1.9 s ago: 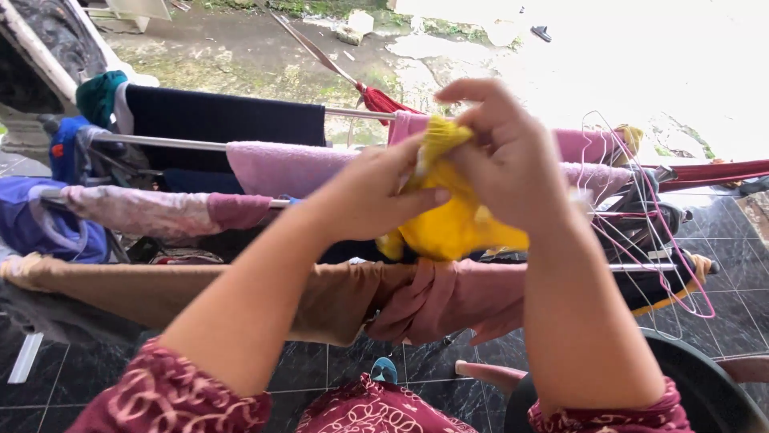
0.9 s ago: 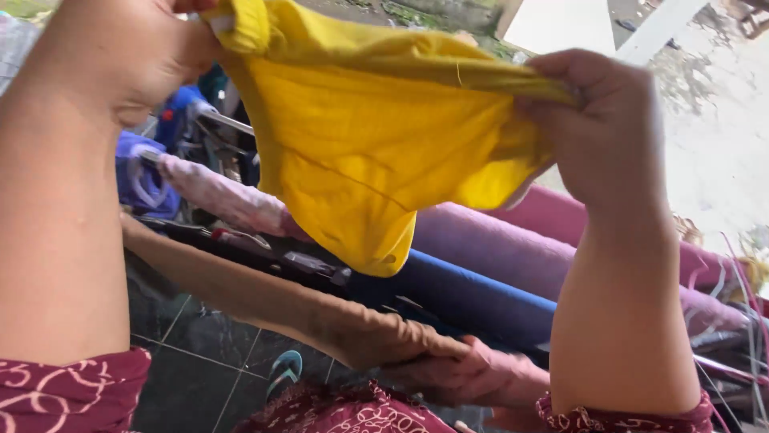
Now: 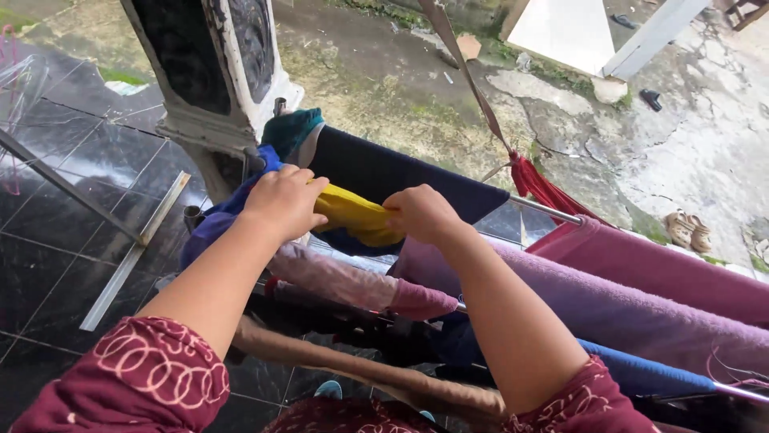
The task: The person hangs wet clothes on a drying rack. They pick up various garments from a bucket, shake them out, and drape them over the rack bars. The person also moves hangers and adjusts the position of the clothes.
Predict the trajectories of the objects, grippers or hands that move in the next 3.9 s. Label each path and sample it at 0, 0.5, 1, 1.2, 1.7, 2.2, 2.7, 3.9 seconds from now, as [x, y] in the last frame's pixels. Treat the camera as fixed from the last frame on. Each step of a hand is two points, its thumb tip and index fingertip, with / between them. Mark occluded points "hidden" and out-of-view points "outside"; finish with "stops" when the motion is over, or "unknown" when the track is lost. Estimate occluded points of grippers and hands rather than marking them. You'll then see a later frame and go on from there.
yellow garment: [354, 214] [305, 204] stops
left hand: [327, 218]/[325, 183] [409, 225]/[427, 188] outside/[679, 420] outside outside outside outside outside
right hand: [389, 222]/[384, 204] [413, 237]/[419, 215] outside outside outside outside outside outside

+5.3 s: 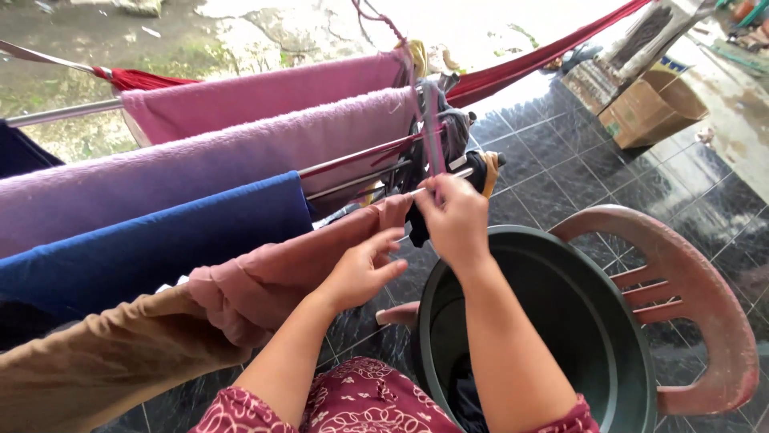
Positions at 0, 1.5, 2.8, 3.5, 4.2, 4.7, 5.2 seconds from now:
bunch of pink and white wire hangers: [430, 138] outside outside outside outside outside outside
left hand: [403, 265]/[400, 231] outside outside outside outside outside outside
right hand: [418, 193]/[421, 190] outside outside unknown

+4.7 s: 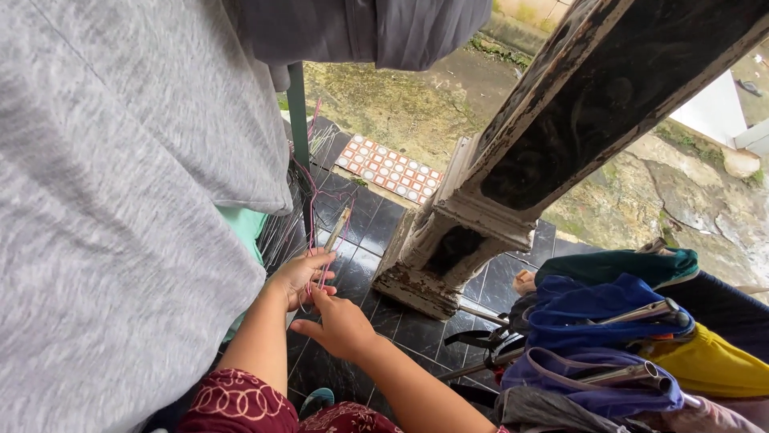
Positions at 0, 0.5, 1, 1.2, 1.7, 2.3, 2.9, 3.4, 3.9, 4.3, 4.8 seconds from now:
bunch of pink and white wire hangers: [324, 235] [317, 235] [304, 261] [296, 274] [294, 260] [302, 215] [311, 219] [306, 223] stops
left hand: [334, 256]/[327, 251] [301, 251]/[319, 254] [294, 312]/[287, 302] [294, 352]/[287, 342] [295, 335]/[309, 342] [300, 219]/[315, 238] [313, 221]/[322, 245] [351, 309]/[372, 320] outside outside outside
right hand: [293, 326]/[311, 303] [292, 332]/[302, 303] [295, 379]/[315, 306] [298, 398]/[315, 327] [344, 393]/[349, 350] [330, 317]/[332, 289] [354, 334]/[361, 319] [396, 378]/[403, 365] outside outside outside

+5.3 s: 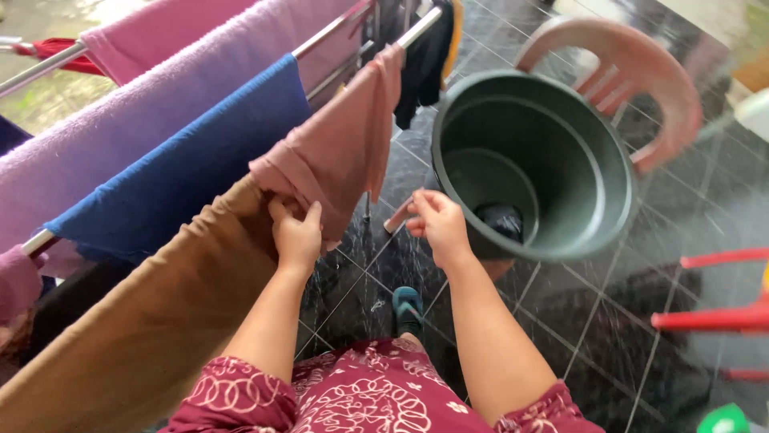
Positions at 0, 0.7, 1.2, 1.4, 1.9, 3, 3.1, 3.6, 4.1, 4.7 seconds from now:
dusty pink garment: [336, 144] [340, 165] [359, 147] [368, 136] [349, 154] [328, 164] stops
metal drying rack: [144, 192] [144, 192] [144, 192] [144, 192] [144, 192] [144, 192] [136, 190] [158, 196] [130, 198] [62, 281]
left hand: [312, 201]/[286, 192] [299, 183]/[317, 208] [294, 193]/[305, 201] [314, 157]/[310, 163] [303, 178]/[264, 172] [160, 252]/[141, 238] [177, 243]/[155, 228] [209, 227]/[183, 236] [184, 216]/[186, 246] [69, 371]/[93, 386]
right hand: [417, 192]/[414, 191] [390, 63]/[390, 64] [424, 38]/[429, 48] [427, 10]/[433, 7] [400, 74]/[403, 46] [195, 66]/[190, 55] [171, 60]/[165, 48] [146, 19]/outside [122, 24]/[151, 25] [67, 62]/[99, 54]

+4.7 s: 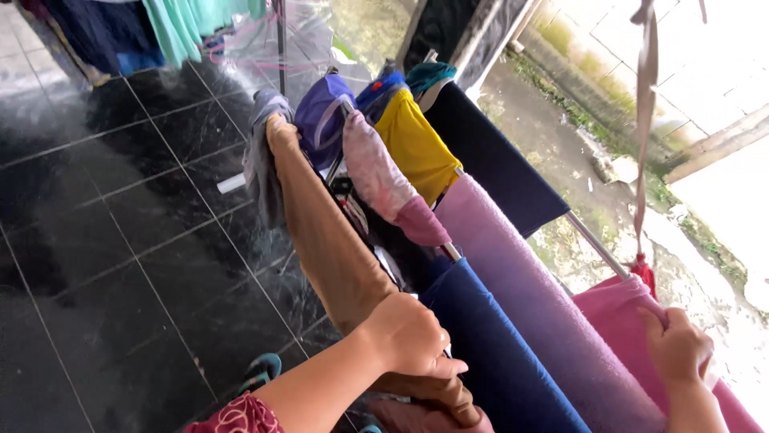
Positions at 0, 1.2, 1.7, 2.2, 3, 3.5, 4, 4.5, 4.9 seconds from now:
metal drying rack: [463, 274] [349, 243] [296, 189] [294, 188] [303, 195] [342, 248] [342, 248] [453, 342] [487, 352]
left hand: [463, 367]/[430, 354] [283, 321]/[264, 308] [241, 238]/[212, 232] [252, 236]/[223, 235] [415, 316]/[424, 308] [477, 256]/[504, 224] [487, 259]/[505, 212] outside outside
right hand: [645, 309]/[656, 328] [546, 277]/[563, 306] [469, 198]/[483, 223] [454, 200]/[466, 222] [482, 232]/[474, 215] [524, 255]/[529, 238] outside outside outside

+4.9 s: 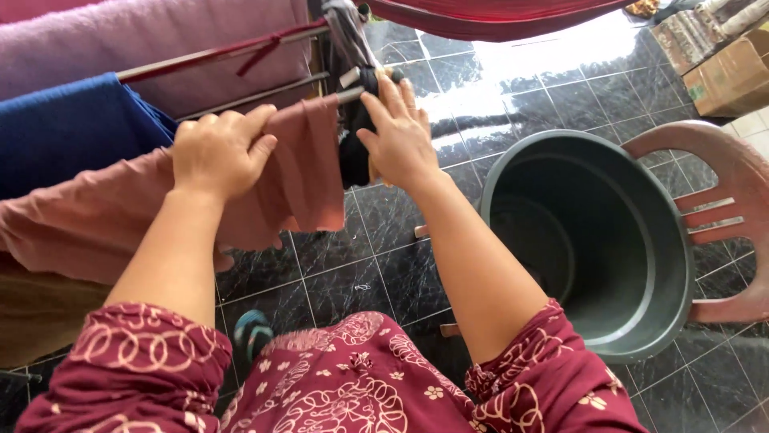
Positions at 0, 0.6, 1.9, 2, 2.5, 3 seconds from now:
metal drying rack: [132, 102] [113, 69] [145, 82] [149, 77] [128, 106] [104, 144]
left hand: [270, 138]/[269, 109] [266, 102]/[271, 82] [295, 101]/[272, 104] [298, 102]/[275, 105] [293, 134]/[260, 147] [281, 173]/[268, 157]
right hand: [362, 131]/[367, 92] [312, 92]/[314, 45] [332, 108]/[319, 66] [335, 108]/[322, 66] [324, 130]/[323, 112] [340, 145]/[344, 144]

